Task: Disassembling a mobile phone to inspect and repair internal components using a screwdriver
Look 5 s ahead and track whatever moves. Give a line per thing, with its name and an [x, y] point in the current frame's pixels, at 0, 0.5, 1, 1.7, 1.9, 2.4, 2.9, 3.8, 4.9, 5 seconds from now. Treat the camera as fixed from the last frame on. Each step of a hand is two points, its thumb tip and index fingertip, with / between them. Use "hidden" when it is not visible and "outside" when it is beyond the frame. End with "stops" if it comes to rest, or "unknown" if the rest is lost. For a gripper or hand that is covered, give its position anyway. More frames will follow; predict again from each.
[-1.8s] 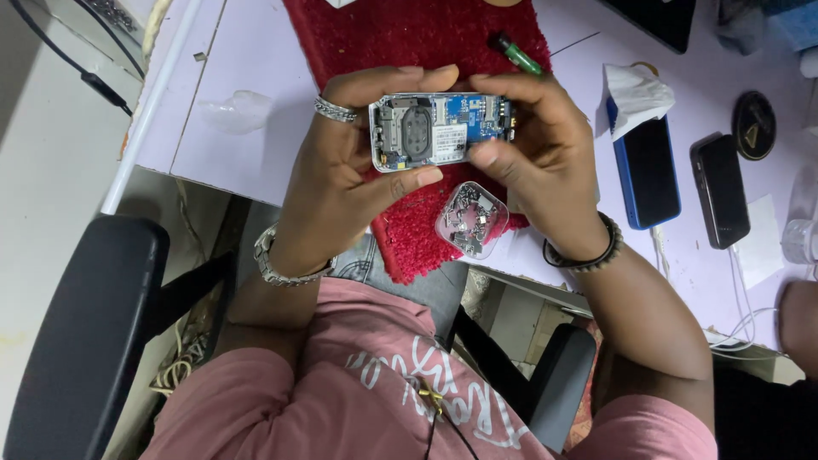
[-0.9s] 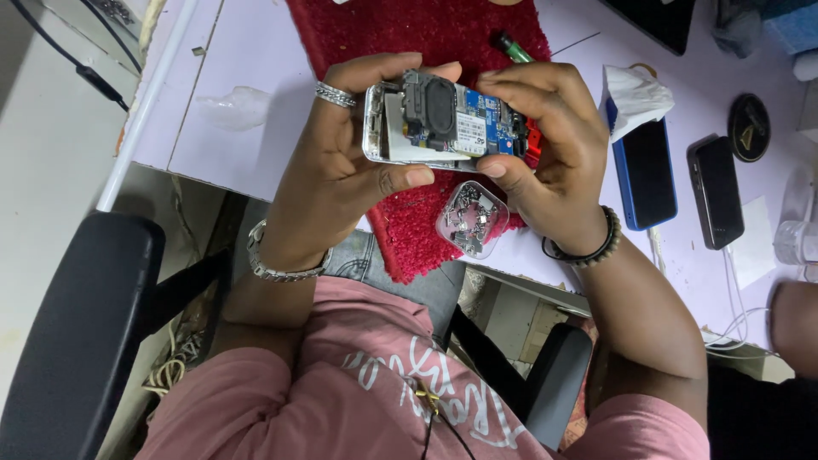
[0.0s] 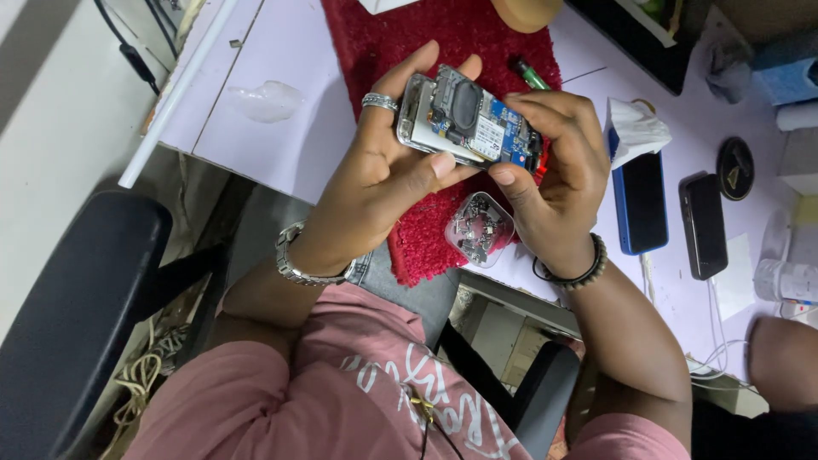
opened keypad phone with blue circuit board: [468, 121] [460, 155] [457, 151] [464, 148] [451, 126] [448, 127] [467, 133] [478, 138] [496, 157] [489, 148]
left hand: [449, 160]/[435, 55] [438, 179]/[447, 98] [441, 158]/[439, 113] [444, 157]/[438, 114] [426, 148]/[419, 84] [427, 150]/[415, 89] [462, 149]/[435, 97] [478, 158]/[453, 109] [481, 174]/[470, 120] [466, 159]/[461, 113]
right hand: [502, 168]/[509, 108] [483, 211]/[518, 127] [482, 192]/[512, 119] [485, 199]/[534, 116] [479, 186]/[535, 89] [481, 172]/[506, 98] [492, 158]/[507, 101] [499, 152]/[512, 113] [528, 147]/[523, 130] [526, 156]/[525, 123]

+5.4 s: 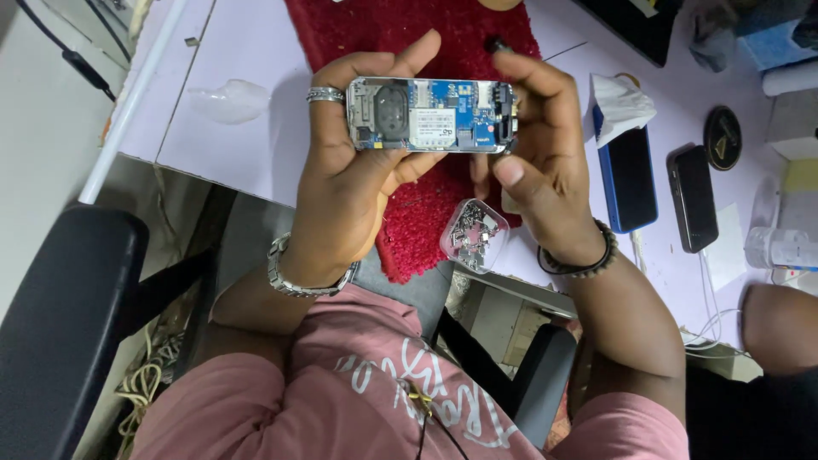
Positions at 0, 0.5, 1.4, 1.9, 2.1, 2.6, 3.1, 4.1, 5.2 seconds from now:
opened keypad phone with blue circuit board: [431, 115] [443, 121] [441, 129] [453, 154] [457, 141] [479, 183] [467, 192] [439, 137] [421, 113]
left hand: [412, 135]/[392, 83] [404, 140]/[408, 67] [409, 136]/[413, 97] [401, 138]/[412, 128] [400, 136]/[413, 141] [435, 218]/[440, 230] [422, 215]/[424, 222] [404, 147]/[395, 113] [401, 119]/[404, 92]
right hand: [502, 158]/[504, 65] [480, 134]/[486, 97] [472, 143]/[485, 101] [491, 166]/[513, 143] [476, 163]/[526, 115] [541, 195]/[547, 216] [537, 183]/[539, 193] [474, 158]/[509, 88] [514, 117]/[513, 101]

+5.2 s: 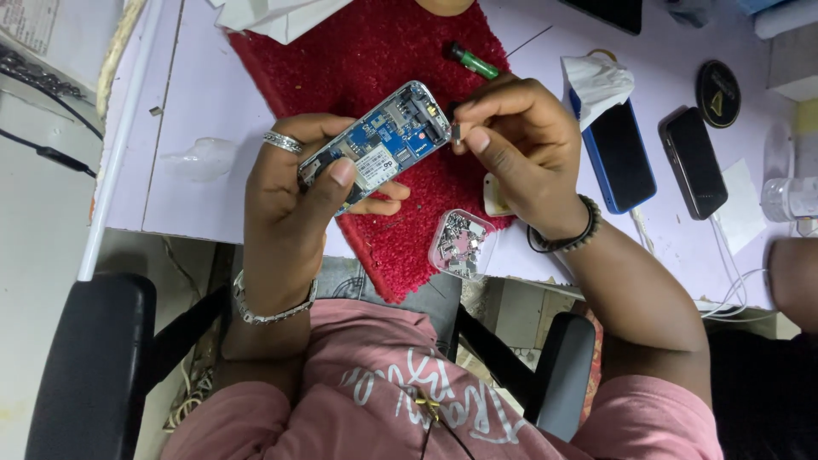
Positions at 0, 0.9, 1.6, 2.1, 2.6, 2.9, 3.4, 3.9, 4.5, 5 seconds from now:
opened keypad phone with blue circuit board: [374, 147] [374, 147] [374, 143] [386, 147] [392, 149] [401, 152] [401, 154] [410, 156] [401, 153] [404, 152]
left hand: [348, 162]/[353, 130] [345, 163]/[352, 128] [355, 169]/[355, 131] [368, 172]/[368, 135] [375, 177]/[376, 138] [383, 185]/[381, 140] [386, 188]/[379, 144] [396, 194]/[385, 146] [390, 187]/[381, 142] [390, 190]/[383, 145]
right hand: [470, 132]/[466, 116] [460, 135]/[464, 117] [447, 146]/[452, 128] [452, 137]/[471, 113] [448, 141]/[465, 102] [453, 143]/[475, 128] [452, 143]/[468, 142] [465, 145]/[494, 139] [458, 138]/[469, 135] [463, 139]/[473, 138]

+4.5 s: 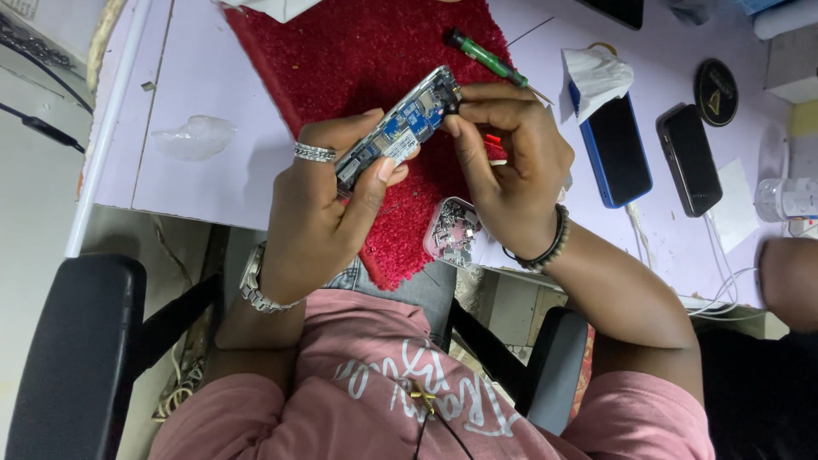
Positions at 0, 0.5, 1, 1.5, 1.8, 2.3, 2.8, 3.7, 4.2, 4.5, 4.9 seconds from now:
opened keypad phone with blue circuit board: [397, 130] [400, 130] [410, 140] [402, 140] [392, 182] [432, 114] [353, 103] [357, 140] stops
left hand: [385, 165]/[377, 119] [385, 169]/[379, 122] [399, 183]/[384, 137] [395, 188]/[382, 135] [376, 193]/[388, 154] [419, 105]/[393, 77] [372, 71]/[333, 44] [361, 101]/[373, 89] [367, 102]/[377, 86] [367, 101]/[370, 86] [355, 104]/[376, 96]
right hand: [455, 118]/[466, 114] [460, 120]/[471, 118] [470, 124]/[476, 120] [456, 144]/[484, 107] [413, 221]/[412, 131] [420, 174]/[495, 95] [386, 252]/[400, 126] [377, 192]/[378, 184] [377, 190]/[379, 181] [382, 188]/[381, 179] [376, 193]/[380, 185]

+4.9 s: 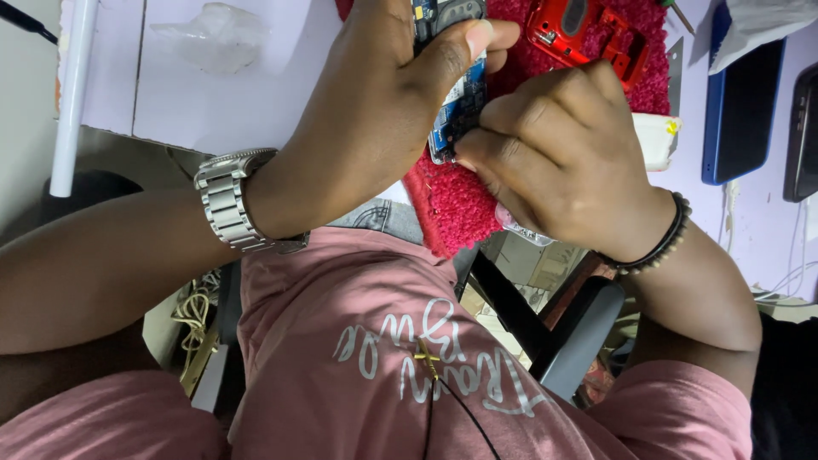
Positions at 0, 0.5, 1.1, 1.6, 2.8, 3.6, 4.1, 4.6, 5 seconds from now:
opened keypad phone with blue circuit board: [452, 77] [454, 77] [454, 74] [456, 75] [460, 60] [508, 118] [518, 114] [509, 58] [534, 53]
left hand: [468, 26]/[492, 13] [478, 23]/outside [482, 26]/[473, 4] [477, 32]/[494, 24] unknown
right hand: [464, 156]/[466, 143] [470, 150]/[464, 142] [462, 156]/[476, 143] [462, 151]/[466, 146] [517, 113]/[562, 37] [526, 178]/[533, 138] [530, 183]/[531, 148] [532, 168]/[520, 127] [555, 166]/[536, 132]

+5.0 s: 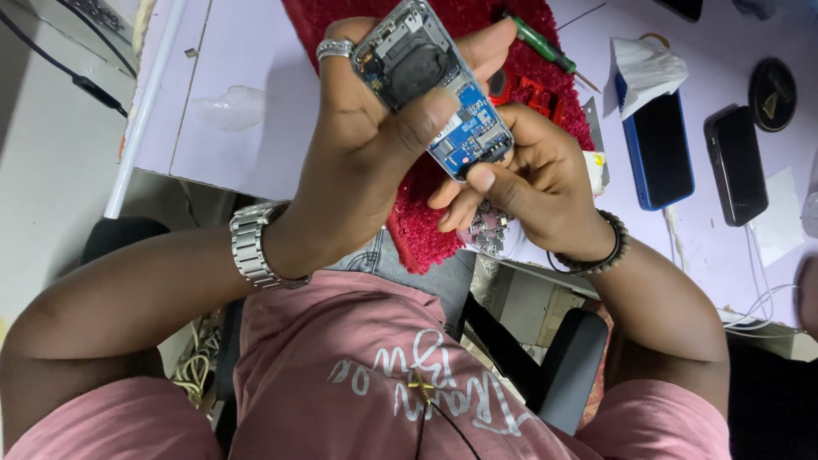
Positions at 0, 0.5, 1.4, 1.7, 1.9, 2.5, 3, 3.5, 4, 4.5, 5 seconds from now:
opened keypad phone with blue circuit board: [433, 91] [430, 80] [405, 106] [411, 106] [411, 104] [408, 110] [410, 109] [401, 103] [393, 102] [379, 107] [379, 105]
red phone back housing: [527, 97] [527, 97] [527, 97] [527, 97] [515, 102] [518, 63] [519, 65] [534, 50] [446, 67] [397, 92] [397, 89]
left hand: [444, 102]/[416, 58] [443, 100]/[424, 32] [414, 111]/[390, 88] [418, 112]/[397, 88] [421, 111]/[403, 81] [423, 111]/[407, 90] [426, 106]/[406, 85] [402, 73]/[393, 79] [353, 46]/[370, 80] [331, 42]/[381, 62] [333, 43]/[380, 54]
right hand: [475, 173]/[463, 153] [472, 163]/[457, 136] [571, 8]/[571, 55] [509, 140]/[521, 67] [504, 142]/[528, 89] [499, 97]/[551, 40] [489, 92]/[552, 35] [495, 90]/[557, 20] [423, 122]/[467, 22] [376, 140]/[410, 39] [377, 144]/[411, 39]

